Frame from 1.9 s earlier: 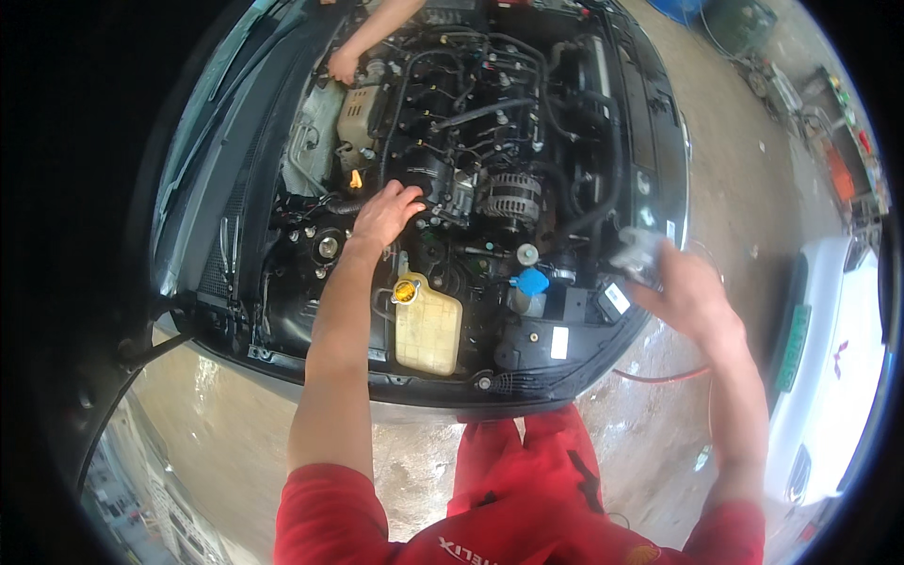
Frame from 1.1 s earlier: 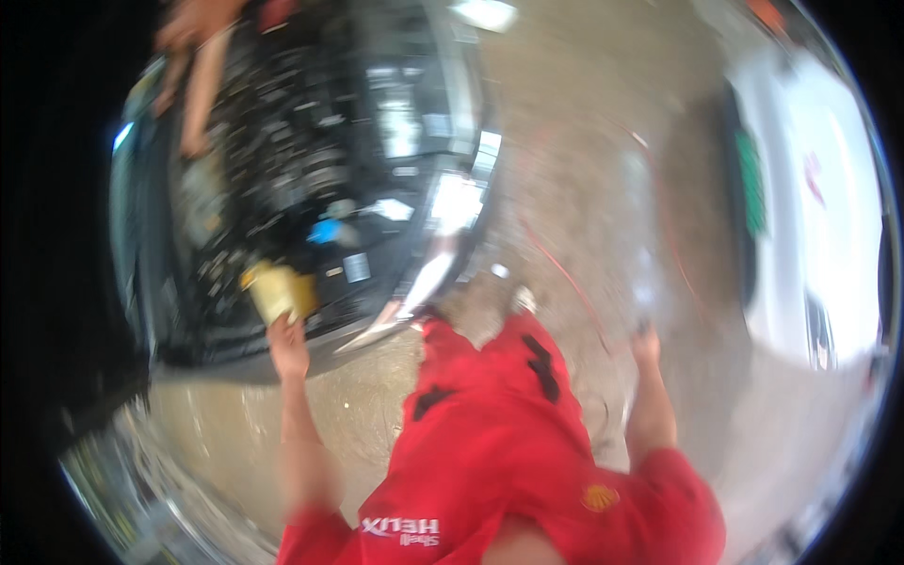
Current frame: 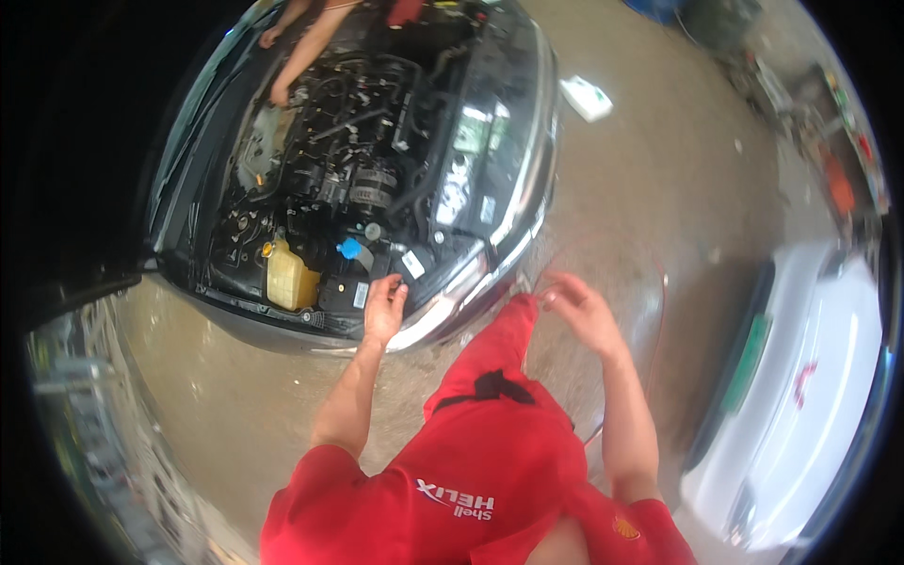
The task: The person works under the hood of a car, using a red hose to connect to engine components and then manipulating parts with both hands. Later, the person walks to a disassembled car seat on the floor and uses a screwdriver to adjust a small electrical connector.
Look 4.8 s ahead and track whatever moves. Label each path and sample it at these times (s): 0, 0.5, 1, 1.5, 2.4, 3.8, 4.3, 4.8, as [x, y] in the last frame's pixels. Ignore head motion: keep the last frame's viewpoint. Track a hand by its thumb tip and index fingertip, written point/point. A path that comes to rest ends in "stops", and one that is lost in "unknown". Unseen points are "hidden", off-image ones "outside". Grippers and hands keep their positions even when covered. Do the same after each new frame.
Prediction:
left hand: [403, 290]/[398, 278] [397, 207]/[392, 204] [444, 248]/[432, 250] [615, 339]/[613, 346] [327, 147]/[321, 155] unknown
right hand: [553, 300]/[552, 279] [578, 212]/[571, 204] [582, 132]/[570, 129] [557, 130]/[544, 129] [388, 61]/[377, 59] [282, 99]/[283, 95] stops

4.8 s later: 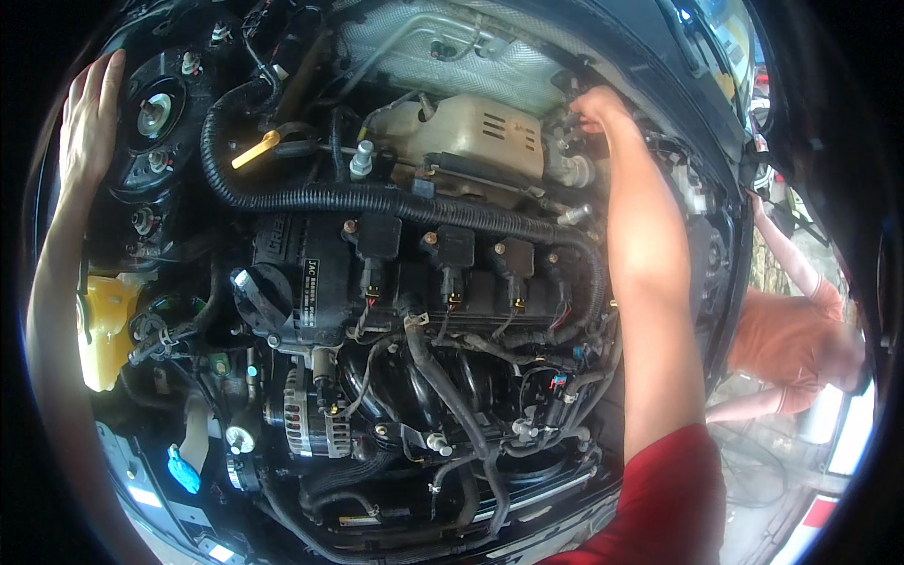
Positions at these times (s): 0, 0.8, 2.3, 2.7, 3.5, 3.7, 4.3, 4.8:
metal pliers: hidden hidden hidden hidden outside outside outside [594, 146]
left hand: [94, 104]/[119, 48] [118, 76]/[115, 42] unknown
right hand: [572, 104]/[577, 106] [574, 104]/[578, 109] [564, 97]/[578, 103] [562, 89]/[576, 97] outside outside outside [590, 162]/[585, 162]

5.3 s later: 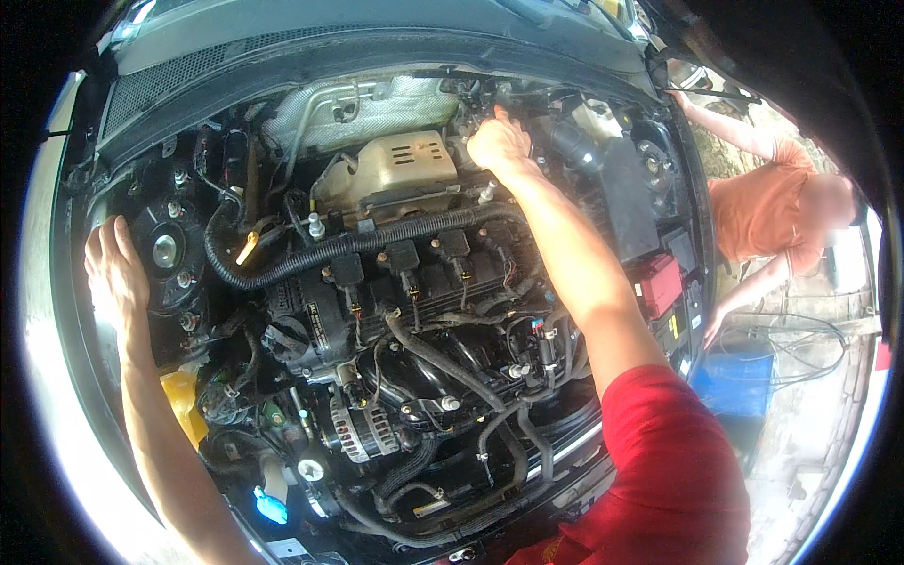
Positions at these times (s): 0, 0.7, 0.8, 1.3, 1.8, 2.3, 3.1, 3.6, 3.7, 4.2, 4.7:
right hand: [478, 139]/[487, 132] [479, 124]/[483, 131] [482, 116]/[480, 125] [484, 125]/[479, 129] [494, 134]/[497, 139] [488, 136]/[488, 142] [489, 129]/[491, 126] [462, 131]/[486, 128] [462, 131]/[485, 126] [480, 125]/[487, 121] [474, 122]/[492, 119]

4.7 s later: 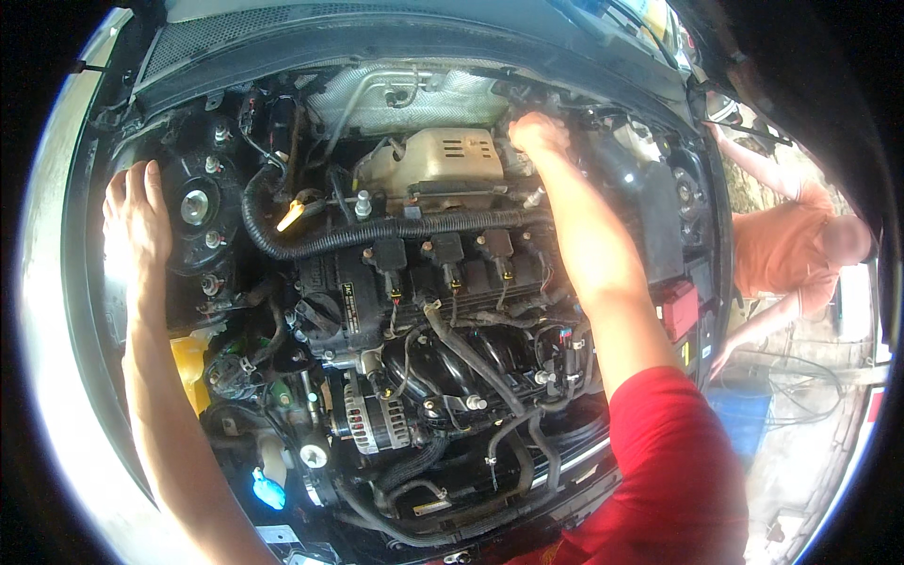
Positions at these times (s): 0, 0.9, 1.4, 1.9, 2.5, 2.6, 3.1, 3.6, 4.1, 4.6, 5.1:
right hand: [521, 127]/[538, 127] [521, 126]/[535, 126] [520, 130]/[540, 128] [521, 127]/[538, 125] [521, 126]/[536, 124] [520, 125]/[534, 121] [527, 139]/[546, 125] [534, 147]/[539, 144] [538, 129]/[542, 130] [539, 117]/[543, 119] [537, 111]/[542, 111]

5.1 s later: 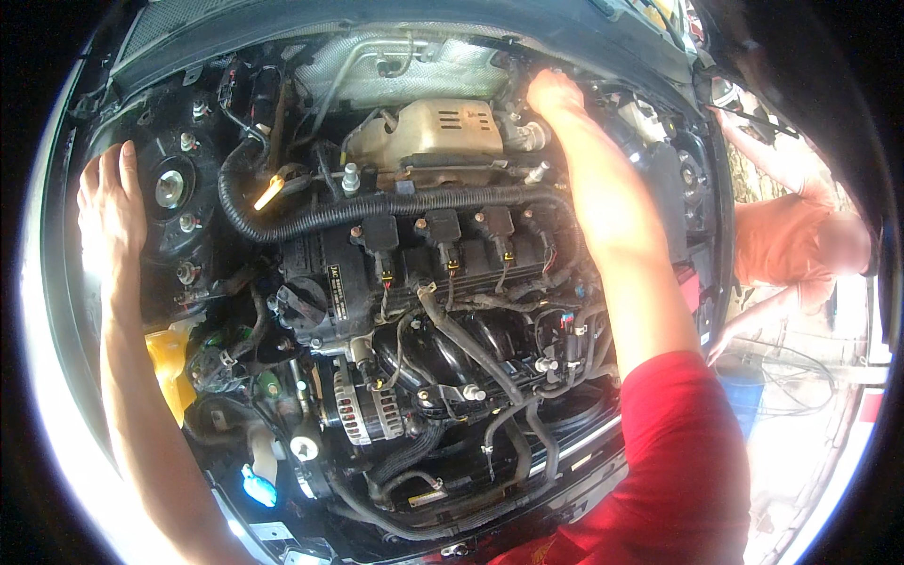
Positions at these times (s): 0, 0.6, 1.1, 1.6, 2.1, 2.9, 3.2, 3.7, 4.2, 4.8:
metal pliers: hidden hidden hidden hidden hidden hidden [547, 149] [591, 347] [597, 350] [531, 135]
left hand: [125, 150]/[112, 144] [126, 151]/[112, 142] [126, 151]/[112, 142] [127, 150]/[112, 142] [127, 151]/[114, 145] [126, 152]/[111, 146] [119, 171]/[112, 148] [98, 173]/[90, 163] [90, 174]/[80, 166] [108, 169]/[98, 162]
right hand: [539, 85]/[544, 85] [511, 77]/[539, 80] [535, 86]/[540, 87] [532, 82]/[533, 82] [505, 96]/[519, 92] [519, 114]/[544, 106] [526, 130]/[546, 139] [595, 368]/[578, 350] [618, 388]/[587, 361] [531, 124]/[523, 122]

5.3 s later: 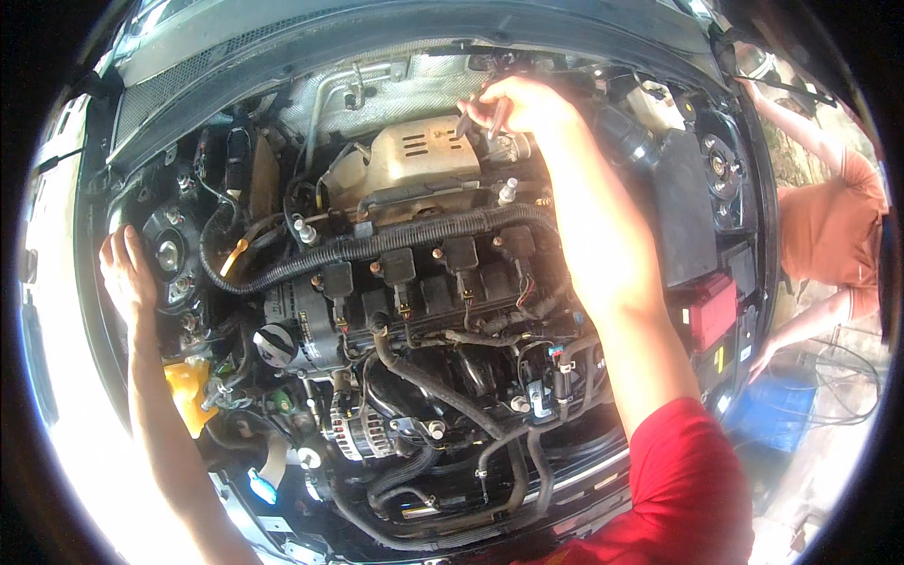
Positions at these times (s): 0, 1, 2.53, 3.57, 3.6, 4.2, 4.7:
metal pliers: [480, 109] [504, 99] [479, 88] [469, 100] [469, 101] [465, 104] [460, 108]
right hand: [487, 94]/[484, 98] [510, 86]/[495, 85] [494, 71]/[480, 71] [469, 77]/[460, 86] stops

